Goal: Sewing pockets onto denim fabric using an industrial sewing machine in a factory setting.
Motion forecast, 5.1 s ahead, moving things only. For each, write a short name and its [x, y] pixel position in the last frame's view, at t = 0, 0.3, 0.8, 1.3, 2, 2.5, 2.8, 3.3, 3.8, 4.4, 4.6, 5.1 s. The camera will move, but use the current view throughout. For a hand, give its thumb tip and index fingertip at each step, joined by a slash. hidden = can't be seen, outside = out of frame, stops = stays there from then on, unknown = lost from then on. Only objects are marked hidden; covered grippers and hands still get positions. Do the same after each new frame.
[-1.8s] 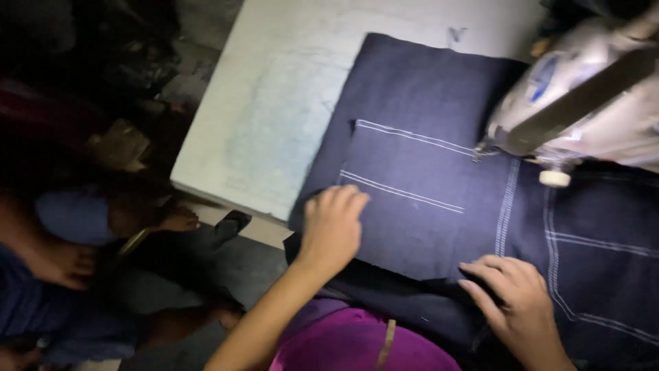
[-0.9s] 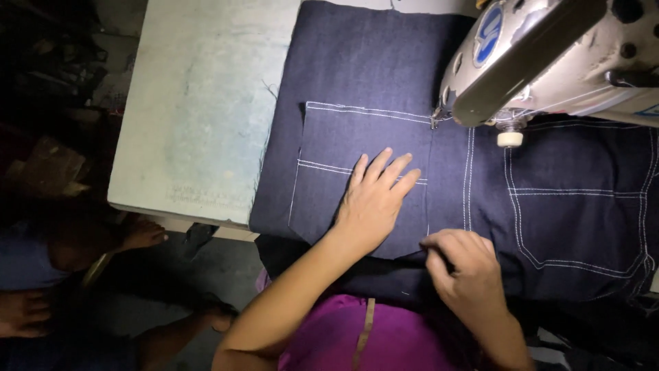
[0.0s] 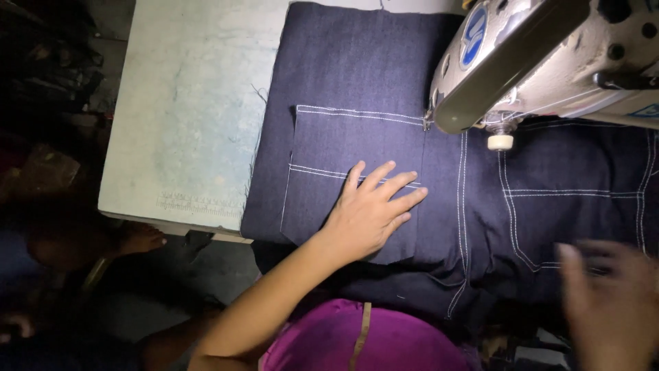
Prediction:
dark denim trouser panel with pockets: [432, 175] [430, 175] [432, 181] [438, 178] [432, 168] [431, 157] [428, 148] [428, 152] [428, 153] [436, 159] [435, 159] [428, 160]
left hand: [407, 215]/[423, 192] [413, 205]/[408, 165] [324, 123]/[315, 90] [317, 130]/[295, 107] [403, 200]/[411, 167] [405, 182]/[416, 157] [405, 168]/[415, 143] [398, 168]/[412, 149] [397, 197]/[425, 179] [399, 196]/[407, 190] [401, 198]/[407, 192] [388, 188]/[404, 186]
right hand: [564, 249]/[585, 251] [561, 256]/[610, 229] [572, 253]/[594, 233] [571, 245]/[595, 227] [580, 253]/[597, 236] [587, 247]/[602, 230] [594, 231]/[606, 212] [465, 220]/[462, 206] [430, 222]/[426, 216] [596, 232]/[645, 197] [593, 231]/[639, 195] [594, 232]/[622, 192]

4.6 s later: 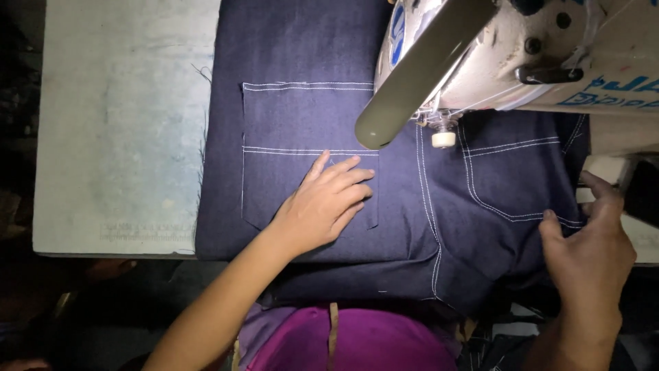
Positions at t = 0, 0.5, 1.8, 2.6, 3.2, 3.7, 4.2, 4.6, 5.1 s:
dark denim trouser panel with pockets: [393, 160] [387, 160] [369, 141] [372, 140] [377, 138] [381, 138] [374, 138] [372, 140] [354, 133]
left hand: [361, 205]/[367, 198] [348, 195]/[364, 192] [353, 208]/[351, 191] [353, 197]/[363, 189] [353, 195]/[365, 183] [356, 168]/[374, 158] [352, 139]/[366, 129] [351, 127]/[365, 122] [360, 64]/[378, 62]
right hand: [550, 216]/[589, 176] [552, 216]/[574, 174] [376, 196]/[373, 187] [525, 224]/[541, 200] [541, 241]/[578, 188] [566, 206]/[593, 152] unknown

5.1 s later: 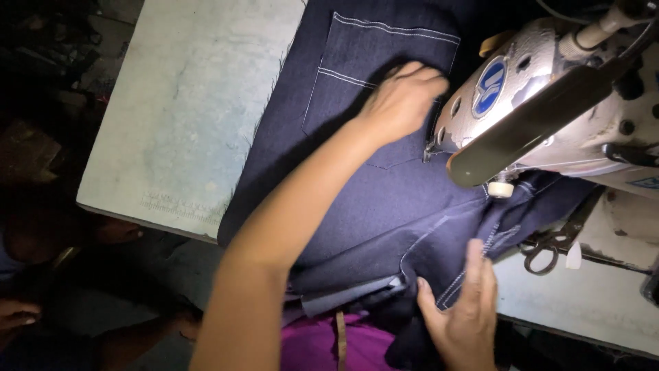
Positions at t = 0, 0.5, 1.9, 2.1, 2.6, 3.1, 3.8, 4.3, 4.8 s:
dark denim trouser panel with pockets: [402, 160] [398, 165] [383, 140] [382, 138] [386, 136] [381, 138] [386, 139] [392, 128] [391, 128]
left hand: [420, 98]/[437, 100] [428, 113]/[425, 77] [300, 68]/[312, 47] [301, 79]/[316, 72] [356, 21]/[352, 4] [302, 100]/[305, 94] [283, 106]/[292, 93] [393, 175]/[411, 173] [398, 180]/[409, 171]
right hand: [423, 285]/[473, 246] [497, 258]/[455, 225] [415, 196]/[412, 172] [415, 192]/[411, 172] [412, 199]/[408, 168] [412, 199]/[410, 170] [414, 195]/[415, 177] [435, 196]/[425, 200] [418, 180]/[423, 176]

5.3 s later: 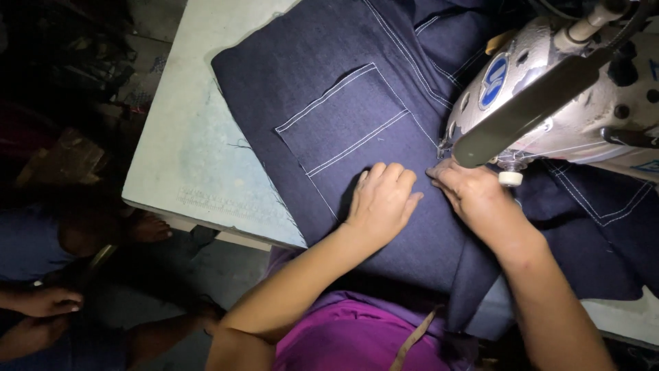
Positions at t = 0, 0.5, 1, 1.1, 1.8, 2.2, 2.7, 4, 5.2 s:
dark denim trouser panel with pockets: [402, 134] [404, 135] [406, 131] [408, 125] [407, 115] [409, 135] [408, 133] [402, 140] [402, 135]
left hand: [417, 196]/[410, 186] [411, 192]/[413, 195] [419, 190]/[428, 179] [418, 184]/[427, 172] [416, 166]/[428, 154] [409, 110]/[421, 104] [399, 114]/[388, 83] [417, 200]/[421, 181] [417, 190]/[433, 177]
right hand: [430, 181]/[430, 180] [441, 190]/[435, 184] [475, 201]/[460, 182] [473, 194]/[457, 176] [500, 227]/[490, 211] [506, 296]/[584, 261] [557, 262]/[577, 237] [427, 198]/[450, 179] [473, 214]/[474, 194]

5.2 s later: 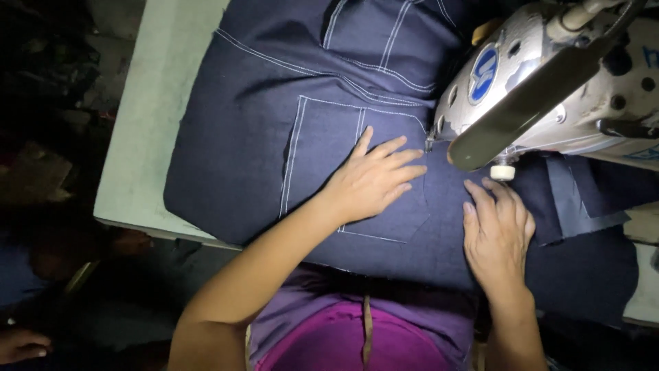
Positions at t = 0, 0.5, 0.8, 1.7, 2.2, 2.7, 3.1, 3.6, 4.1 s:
dark denim trouser panel with pockets: [391, 129] [391, 129] [394, 126] [392, 118] [388, 126] [381, 128] [380, 129] [382, 116] [383, 119]
left hand: [410, 185]/[424, 171] [410, 184]/[428, 163] [414, 204]/[431, 177] [413, 188]/[431, 165] [322, 109]/[316, 76] [347, 173]/[365, 163] [302, 120]/[312, 102] [395, 33]/outside [372, 112]/[358, 91]
right hand: [468, 205]/[467, 185] [412, 198]/[431, 186] [435, 224]/[434, 218] [423, 196]/[434, 179] [419, 207]/[419, 204] [429, 201]/[424, 197] [425, 203]/[417, 195] [417, 204]/[412, 195] [417, 205]/[413, 197]

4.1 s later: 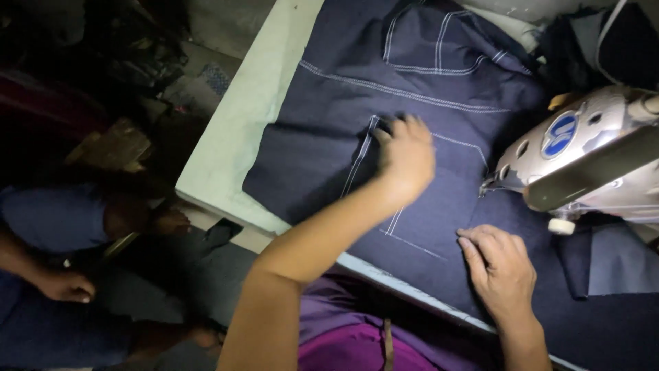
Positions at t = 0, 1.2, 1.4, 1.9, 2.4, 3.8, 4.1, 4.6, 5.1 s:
dark denim trouser panel with pockets: [443, 160] [440, 158] [441, 158] [442, 159] [444, 160] [444, 166] [447, 167] [451, 165] [452, 148]
left hand: [431, 152]/[422, 131] [432, 161]/[426, 126] [427, 173]/[422, 134] [457, 222]/[468, 211] [449, 228]/[456, 221] [458, 256]/[446, 246] [448, 251]/[445, 257] [453, 252]/[460, 240] [459, 233]/[466, 221]
right hand: [464, 243]/[460, 235] [514, 265]/[528, 239] [521, 266]/[537, 236] [456, 251]/[458, 232] [484, 232]/[488, 218] [467, 243]/[466, 242] [468, 243]/[467, 241] [470, 261]/[468, 248] [494, 256]/[483, 236]

